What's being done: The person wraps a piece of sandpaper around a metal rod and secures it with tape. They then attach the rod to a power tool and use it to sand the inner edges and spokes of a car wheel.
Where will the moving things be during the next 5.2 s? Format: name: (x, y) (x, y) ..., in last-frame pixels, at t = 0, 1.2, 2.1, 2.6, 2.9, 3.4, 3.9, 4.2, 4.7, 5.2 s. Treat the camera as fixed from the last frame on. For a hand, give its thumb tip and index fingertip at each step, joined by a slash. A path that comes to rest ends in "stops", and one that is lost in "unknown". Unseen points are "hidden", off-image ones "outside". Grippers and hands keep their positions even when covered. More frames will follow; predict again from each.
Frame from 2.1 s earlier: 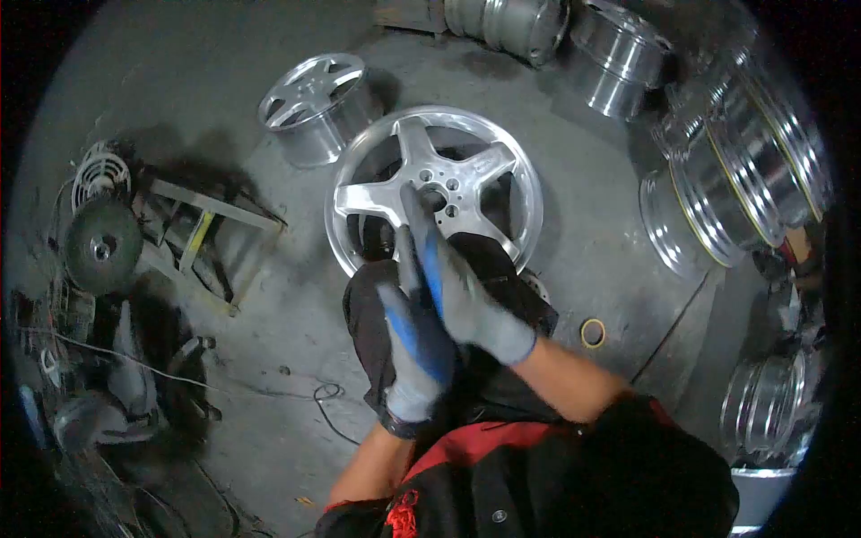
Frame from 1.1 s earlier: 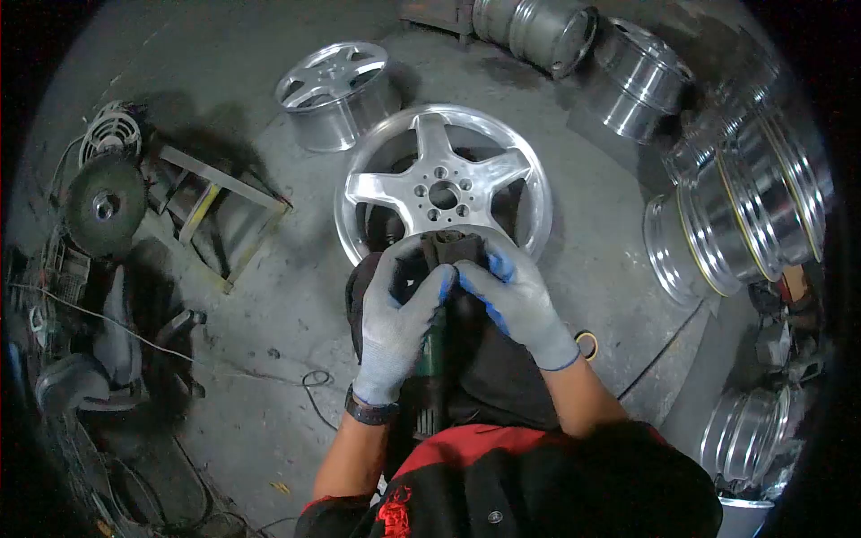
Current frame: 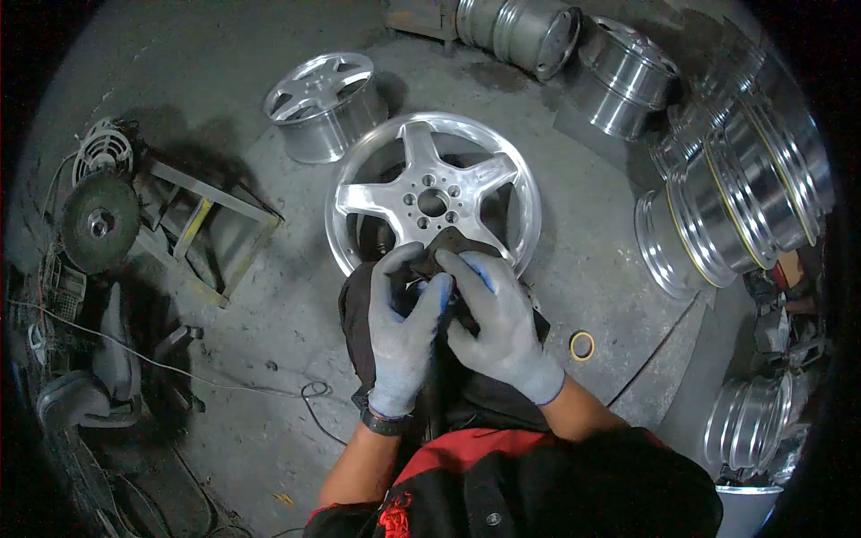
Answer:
gray-brown sandpaper sheet: (445, 250) (455, 251) (462, 275) (468, 266) (472, 288) (464, 273) (470, 292) (478, 297) (473, 286) (445, 273)
left hand: (434, 278)/(421, 249) (421, 283)/(419, 258) (424, 287)/(431, 262) (450, 276)/(434, 215) (444, 277)/(452, 244) (429, 259)/(435, 257) (426, 267)/(439, 272) (445, 283)/(456, 268) (446, 273)/(452, 270) (410, 255)/(419, 258)
right hand: (455, 310)/(449, 251) (480, 270)/(477, 252) (485, 278)/(481, 268) (485, 275)/(486, 250) (487, 269)/(490, 225) (481, 279)/(484, 250) (486, 272)/(491, 259) (488, 263)/(490, 251) (479, 271)/(490, 239) (492, 292)/(490, 282)

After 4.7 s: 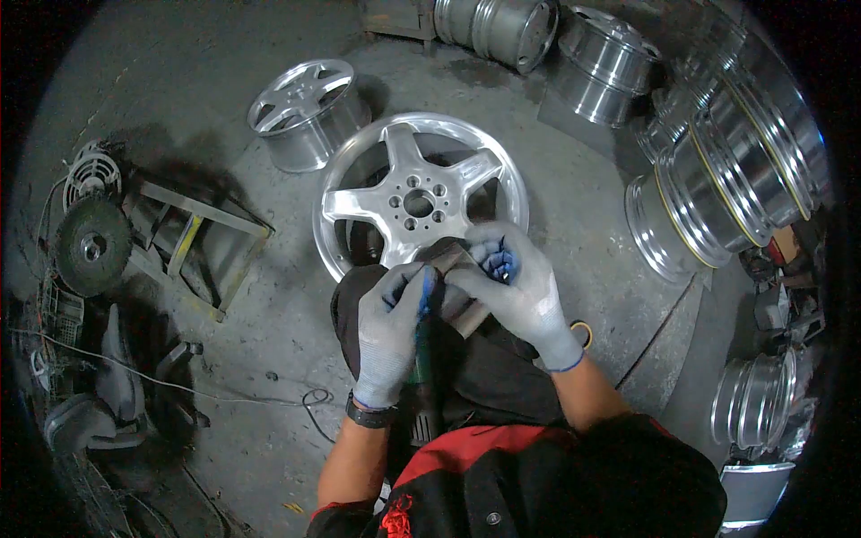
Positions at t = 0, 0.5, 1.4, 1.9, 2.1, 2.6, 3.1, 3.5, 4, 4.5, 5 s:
gray-brown sandpaper sheet: (457, 285) (430, 274) (466, 299) (459, 301) (456, 300) (457, 300) (458, 299) (458, 299) (459, 303) (472, 320) (445, 274)
left hand: (429, 274)/(437, 270) (393, 258)/(403, 260) (431, 273)/(436, 271) (419, 265)/(425, 269) (426, 267)/(431, 273) (432, 277)/(429, 278) (438, 295)/(432, 276) (435, 292)/(428, 270) (434, 292)/(426, 266) (445, 276)/(444, 276) (389, 270)/(390, 261)
right hand: (463, 270)/(472, 237) (476, 290)/(473, 280) (465, 253)/(471, 258) (462, 263)/(468, 251) (465, 262)/(474, 248) (469, 258)/(476, 252) (469, 255)/(479, 254) (467, 252)/(476, 244) (468, 255)/(468, 252) (465, 267)/(463, 262) (473, 275)/(477, 250)

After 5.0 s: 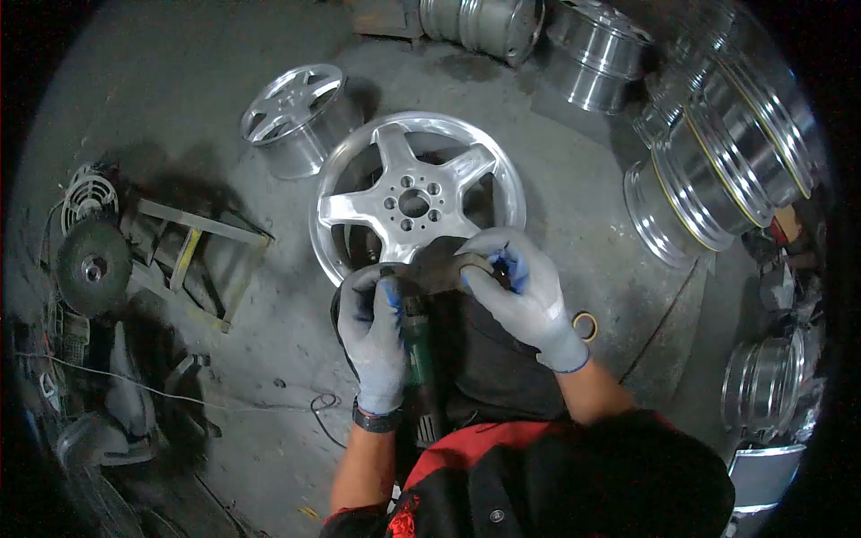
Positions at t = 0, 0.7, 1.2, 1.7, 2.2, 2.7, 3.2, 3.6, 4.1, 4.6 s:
gray-brown sandpaper sheet: (439, 276) (415, 283) (419, 277) (426, 283) (430, 280) (439, 284) (413, 284) (413, 280) (417, 276) (468, 304)
left hand: (382, 275)/(383, 266) (359, 277)/(362, 271) (365, 278)/(360, 267) (387, 285)/(381, 274) (374, 276)/(382, 272) (385, 267)/(389, 268) (353, 253)/(371, 248) (367, 251)/(382, 247) (355, 251)/(387, 247) (426, 261)/(431, 267)
right hand: (467, 275)/(469, 250) (449, 287)/(454, 248) (468, 271)/(466, 243) (451, 282)/(460, 251) (469, 262)/(477, 237) (474, 266)/(469, 242) (446, 294)/(446, 263) (444, 298)/(446, 261) (448, 291)/(453, 260) (466, 278)/(466, 269)

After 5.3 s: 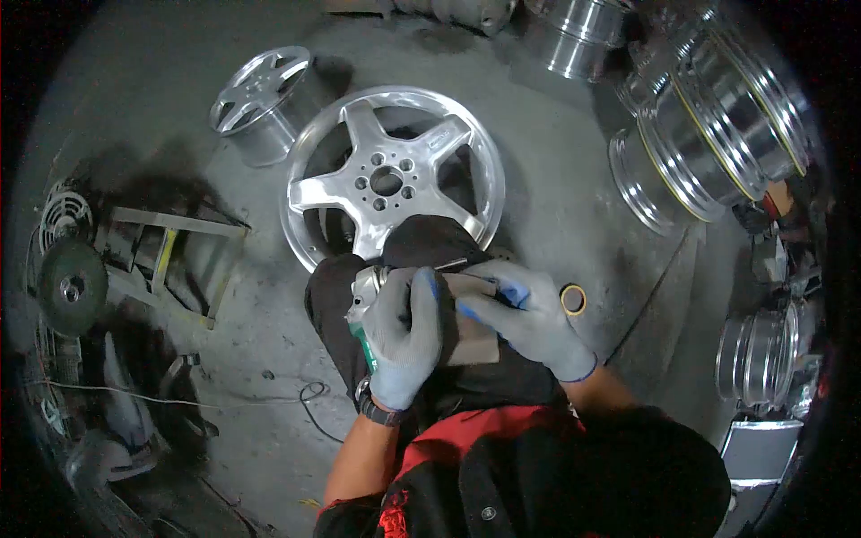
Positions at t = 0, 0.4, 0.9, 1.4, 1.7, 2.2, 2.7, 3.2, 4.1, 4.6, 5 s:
gray-brown sandpaper sheet: (468, 320) (508, 342) (515, 290) (521, 294) (519, 294) (512, 293) (514, 289) (503, 290) (499, 290) (501, 290) (499, 301)
green angle grinder with metal rod: (362, 335) (362, 335) (389, 352) (403, 361) stops
left hand: (424, 277)/(428, 274) (457, 305)/(457, 294) (437, 271)/(430, 253) (436, 279)/(434, 266) (435, 279)/(435, 264) (429, 279)/(432, 264) (425, 279)/(432, 264) (432, 278)/(430, 266) (454, 276)/(446, 265) (456, 276)/(458, 259) (459, 276)/(458, 262)
right hand: (465, 303)/(456, 272) (509, 309)/(498, 293) (519, 261)/(510, 248) (526, 262)/(515, 248) (522, 265)/(509, 250) (516, 267)/(503, 251) (517, 263)/(502, 253) (505, 266)/(489, 255) (506, 264)/(484, 249) (499, 264)/(484, 251) (496, 273)/(485, 255)

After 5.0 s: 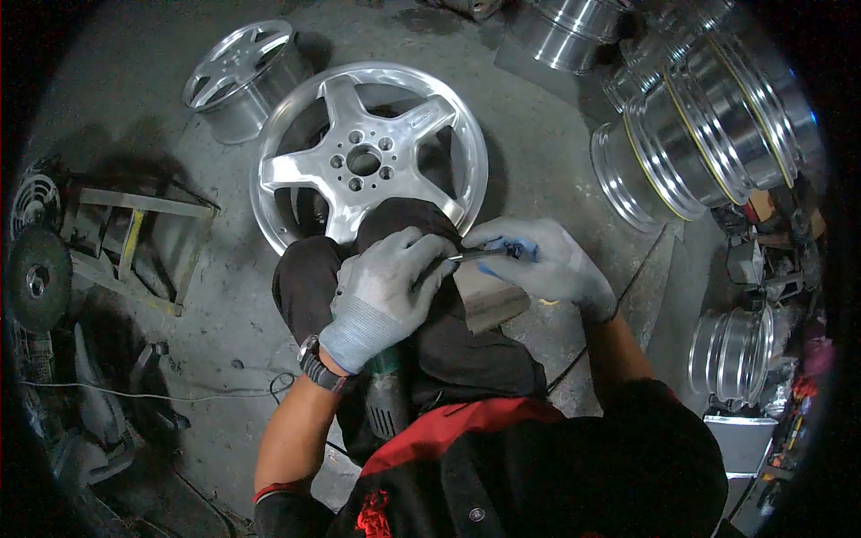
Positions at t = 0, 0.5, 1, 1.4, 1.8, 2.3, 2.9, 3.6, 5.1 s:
gray-brown sandpaper sheet: (487, 292) (482, 291) (479, 292) (482, 290) (482, 293) (478, 289) (478, 270) (467, 229) (465, 254)
green angle grinder with metal rod: (382, 358) (382, 361) (377, 359) (372, 358) (371, 359) (372, 361) (377, 367) (379, 376) (367, 349)
left hand: (445, 264)/(444, 248) (448, 264)/(444, 251) (444, 265)/(442, 249) (438, 266)/(445, 246) (438, 266)/(447, 247) (431, 269)/(442, 257) (421, 275)/(438, 251) (430, 273)/(431, 262) (415, 236)/(423, 219)
right hand: (485, 261)/(473, 242) (479, 260)/(478, 249) (479, 261)/(477, 247) (529, 262)/(507, 231) (499, 275)/(472, 270) (490, 289)/(471, 264) (486, 277)/(471, 262) (468, 241)/(458, 226) (463, 227)/(454, 215)

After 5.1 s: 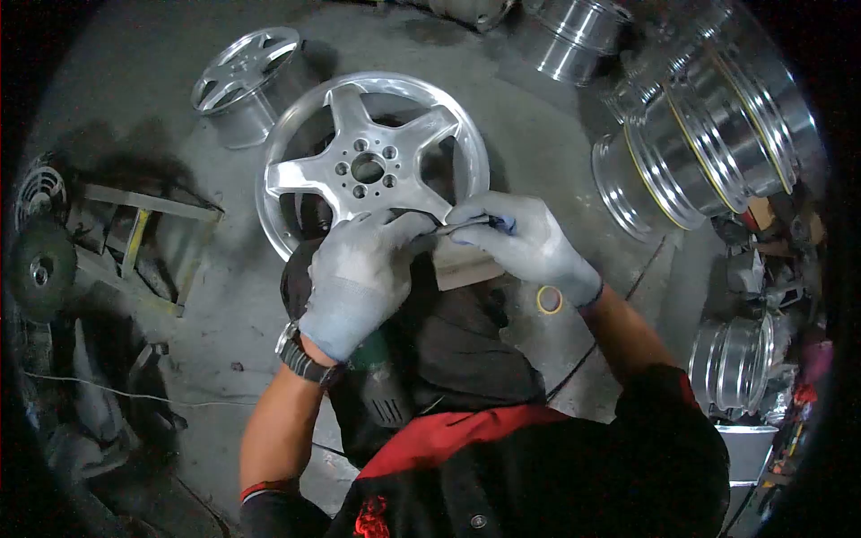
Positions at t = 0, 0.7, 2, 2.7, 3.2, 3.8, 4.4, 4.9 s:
gray-brown sandpaper sheet: (465, 258) (466, 250) (462, 227) (467, 243) (462, 248) (453, 229) (456, 239) (458, 234)
right hand: (464, 233)/(455, 221) (505, 231)/(490, 196) (480, 197)/(475, 202) (475, 232)/(466, 222) (489, 249)/(468, 222) (461, 207)/(463, 221) (494, 239)/(468, 207) (464, 242)/(455, 224)

